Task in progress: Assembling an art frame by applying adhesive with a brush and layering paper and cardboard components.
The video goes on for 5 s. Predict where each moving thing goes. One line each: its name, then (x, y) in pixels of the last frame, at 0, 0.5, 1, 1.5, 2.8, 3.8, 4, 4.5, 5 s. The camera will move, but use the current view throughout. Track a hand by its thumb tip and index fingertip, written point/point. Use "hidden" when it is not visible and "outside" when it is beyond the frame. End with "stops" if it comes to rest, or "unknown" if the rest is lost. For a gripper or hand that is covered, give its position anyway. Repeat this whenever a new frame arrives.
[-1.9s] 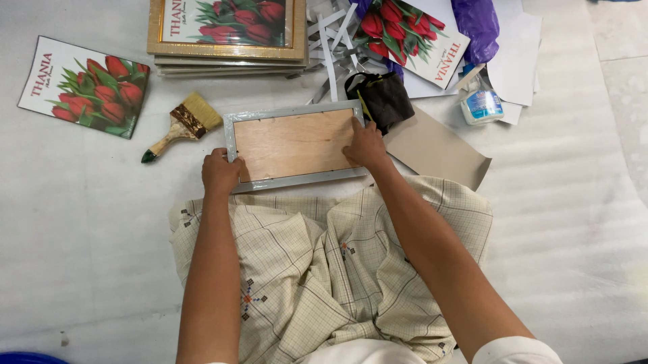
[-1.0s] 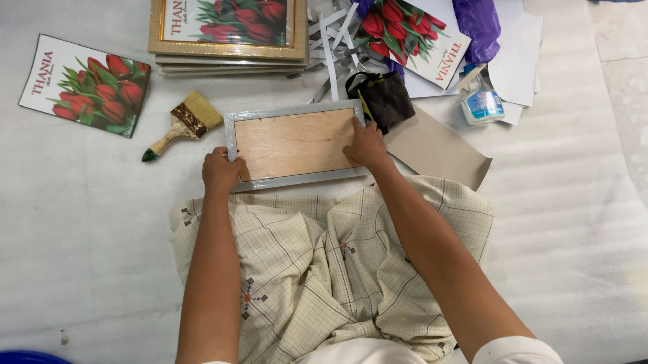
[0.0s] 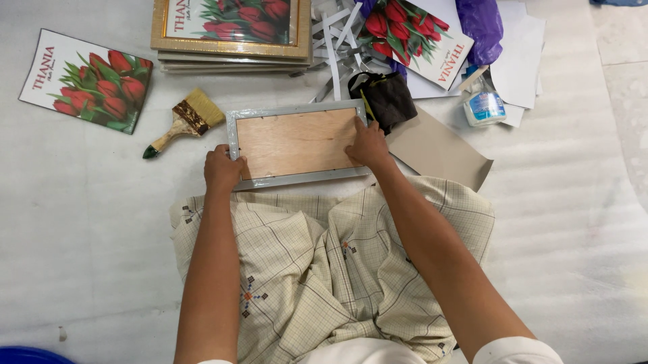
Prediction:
left hand: (242, 160)/(227, 151) (242, 157)/(224, 152) (254, 160)/(238, 153) (246, 157)/(230, 151) (248, 149)/(237, 154) (245, 148)/(237, 153) (245, 148)/(235, 153) (246, 149)/(235, 156) (253, 152)/(231, 150)
right hand: (349, 149)/(358, 119) (355, 148)/(372, 126) (361, 141)/(381, 122) (368, 134)/(389, 108) (373, 145)/(375, 127) (369, 139)/(371, 130) (371, 138)/(372, 129) (374, 136)/(370, 128) (360, 143)/(379, 126)

